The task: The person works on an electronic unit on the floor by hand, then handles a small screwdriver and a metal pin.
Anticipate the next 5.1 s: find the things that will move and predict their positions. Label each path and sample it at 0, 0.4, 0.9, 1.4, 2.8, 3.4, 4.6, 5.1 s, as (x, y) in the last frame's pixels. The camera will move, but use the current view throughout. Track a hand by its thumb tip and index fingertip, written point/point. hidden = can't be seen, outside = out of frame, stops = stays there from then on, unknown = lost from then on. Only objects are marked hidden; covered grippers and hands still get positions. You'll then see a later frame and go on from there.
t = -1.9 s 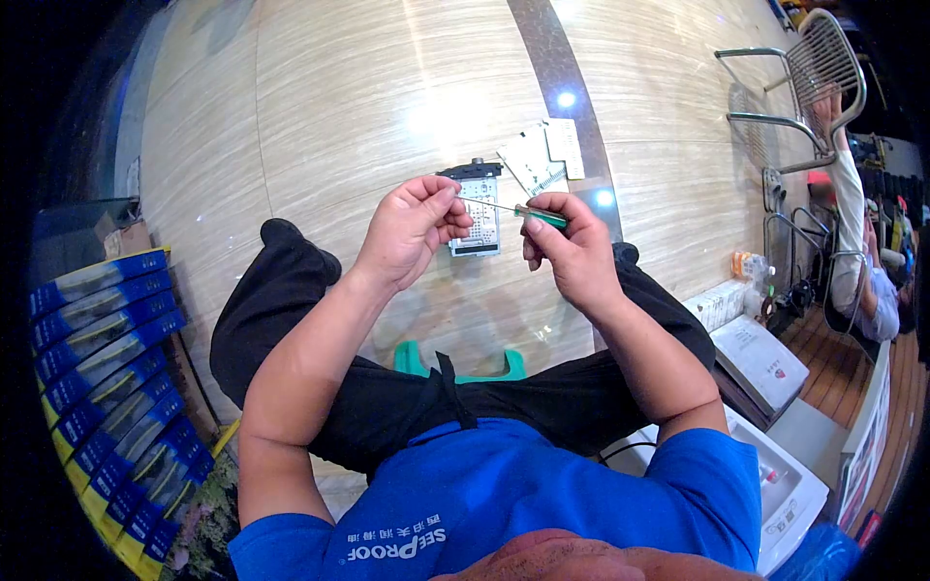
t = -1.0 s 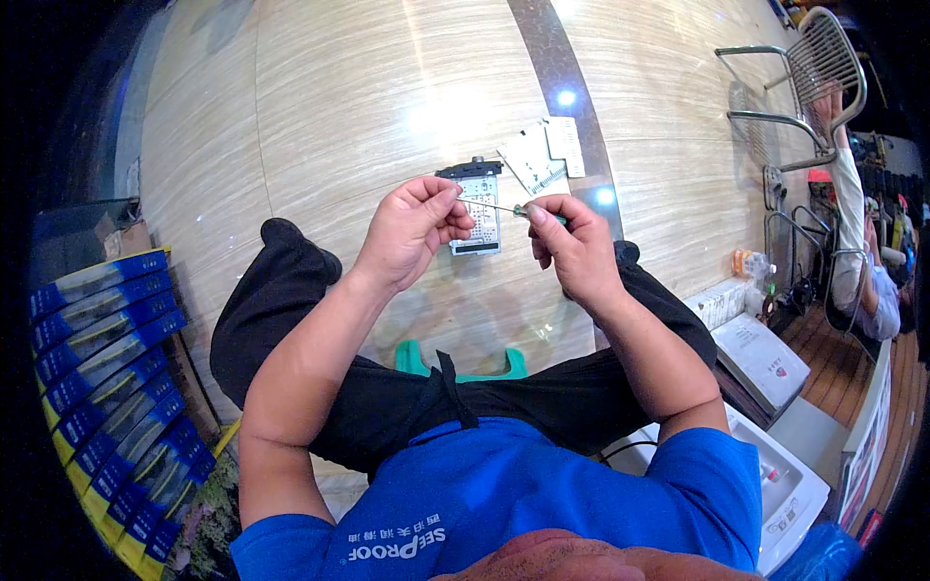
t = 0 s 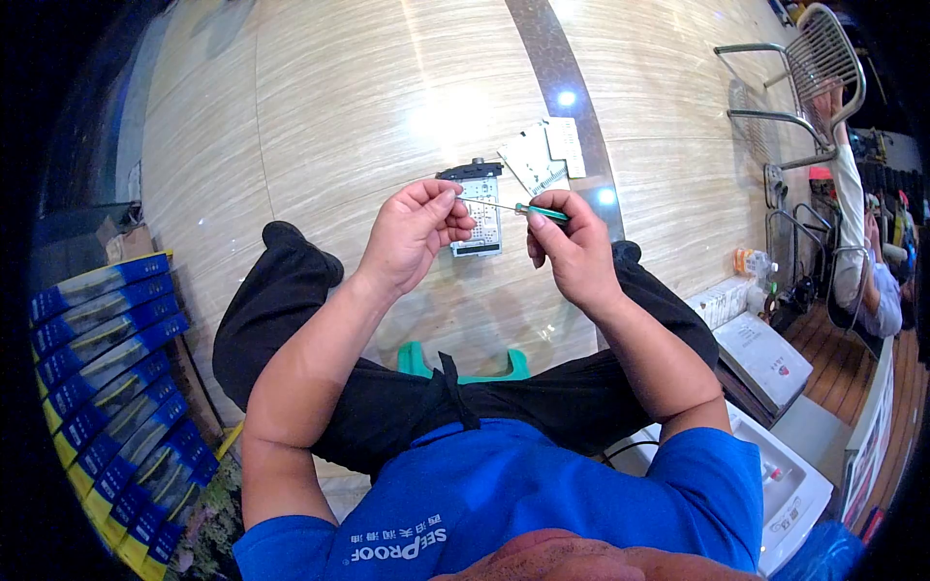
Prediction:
left hand: (445, 192)/(459, 192) (451, 196)/(461, 193) (457, 202)/(462, 200) (457, 206)/(464, 203) (449, 193)/(454, 187) (453, 194)/(464, 198) (454, 194)/(468, 207) (463, 202)/(472, 219)
right hand: (532, 216)/(529, 209) (530, 221)/(532, 210) (530, 233)/(532, 213) (531, 234)/(531, 216) (533, 238)/(534, 219) (534, 240)/(536, 221) (541, 231)/(543, 215) (547, 221)/(547, 208)

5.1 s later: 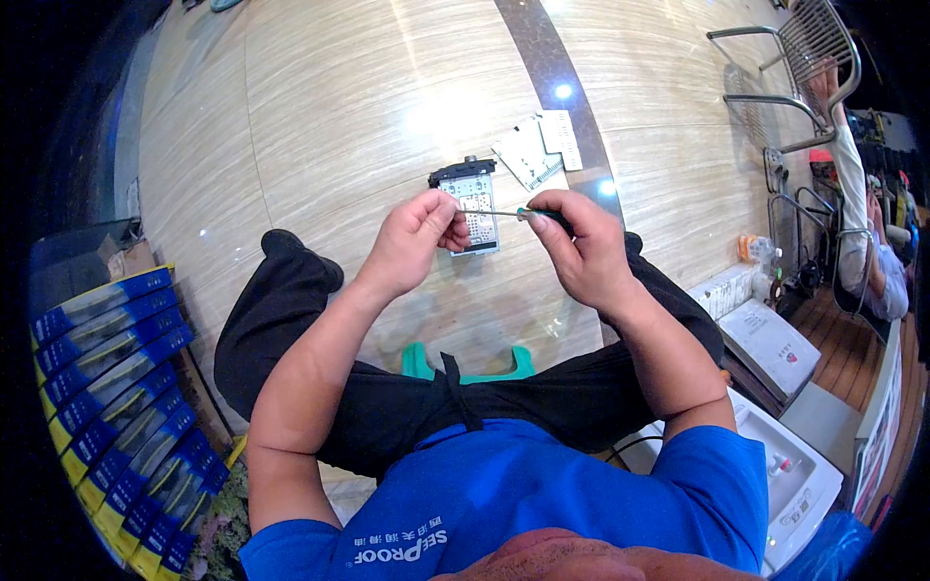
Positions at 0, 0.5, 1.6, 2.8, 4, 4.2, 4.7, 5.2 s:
left hand: (451, 202)/(461, 219) (453, 204)/(465, 222) (461, 220)/(465, 235) (456, 207)/(466, 222) (448, 202)/(462, 222) (442, 198)/(457, 217) stops
right hand: (536, 218)/(535, 205) (533, 221)/(534, 212) (532, 224)/(536, 215) (531, 232)/(534, 211) (525, 235)/(528, 214) (521, 242)/(523, 222) unknown

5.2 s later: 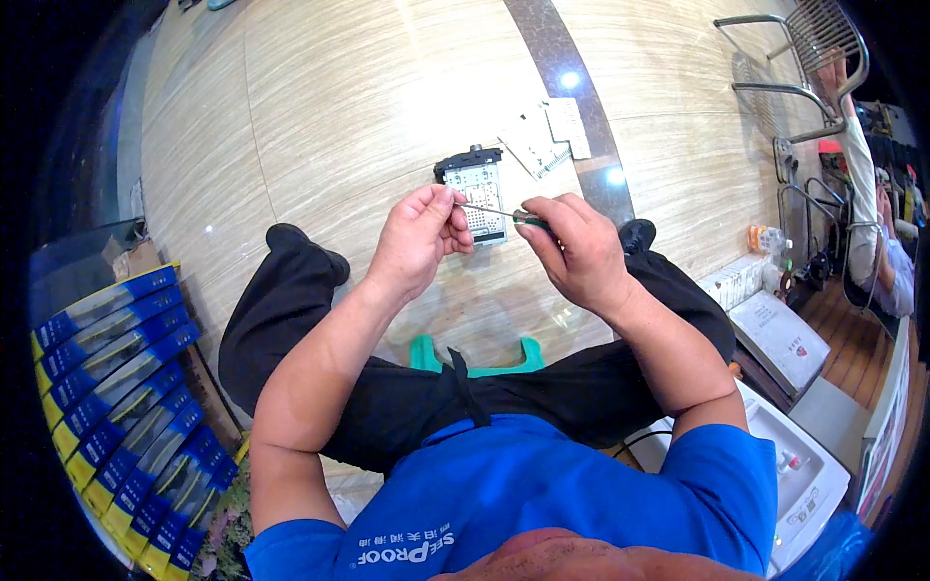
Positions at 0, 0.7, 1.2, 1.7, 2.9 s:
small green-handled screwdriver: (514, 215) (508, 216) (508, 217) (511, 214) (541, 218)
left hand: (444, 189)/(462, 201) (440, 190)/(458, 200) (441, 192)/(454, 194) (444, 193)/(455, 189) (481, 227)/(489, 226)
right hand: (525, 232)/(530, 209) (523, 237)/(512, 208) (521, 239)/(520, 213) (526, 235)/(525, 211) (547, 218)/(553, 213)

